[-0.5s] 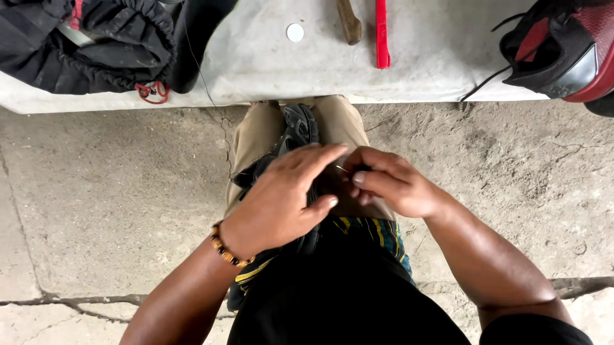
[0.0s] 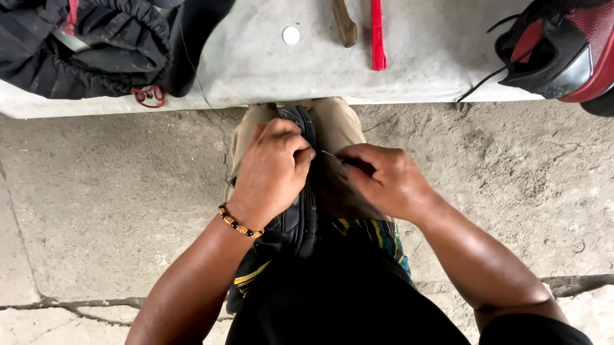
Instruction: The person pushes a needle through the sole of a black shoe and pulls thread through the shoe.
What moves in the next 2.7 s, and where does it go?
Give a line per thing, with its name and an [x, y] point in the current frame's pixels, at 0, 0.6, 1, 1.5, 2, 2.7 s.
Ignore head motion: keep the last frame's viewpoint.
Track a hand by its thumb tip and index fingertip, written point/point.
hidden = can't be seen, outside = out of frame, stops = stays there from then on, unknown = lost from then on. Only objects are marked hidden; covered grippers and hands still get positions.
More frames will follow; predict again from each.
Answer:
stitching needle with handle: [341, 160] [334, 159] [343, 156] [350, 159] [386, 144] [333, 169]
thin black thread: [315, 149] [314, 149] [322, 153] [331, 118] [344, 153] [321, 166]
left hand: [312, 153]/[305, 153] [316, 161]/[314, 155] [316, 156]/[315, 153] [316, 157]/[315, 154] [251, 201]/[263, 194] [267, 201]/[277, 204]
right hand: [347, 167]/[338, 153] [333, 169]/[332, 150] [349, 162]/[339, 151] [334, 159]/[324, 133] [377, 148]/[377, 169] [310, 179]/[332, 175]

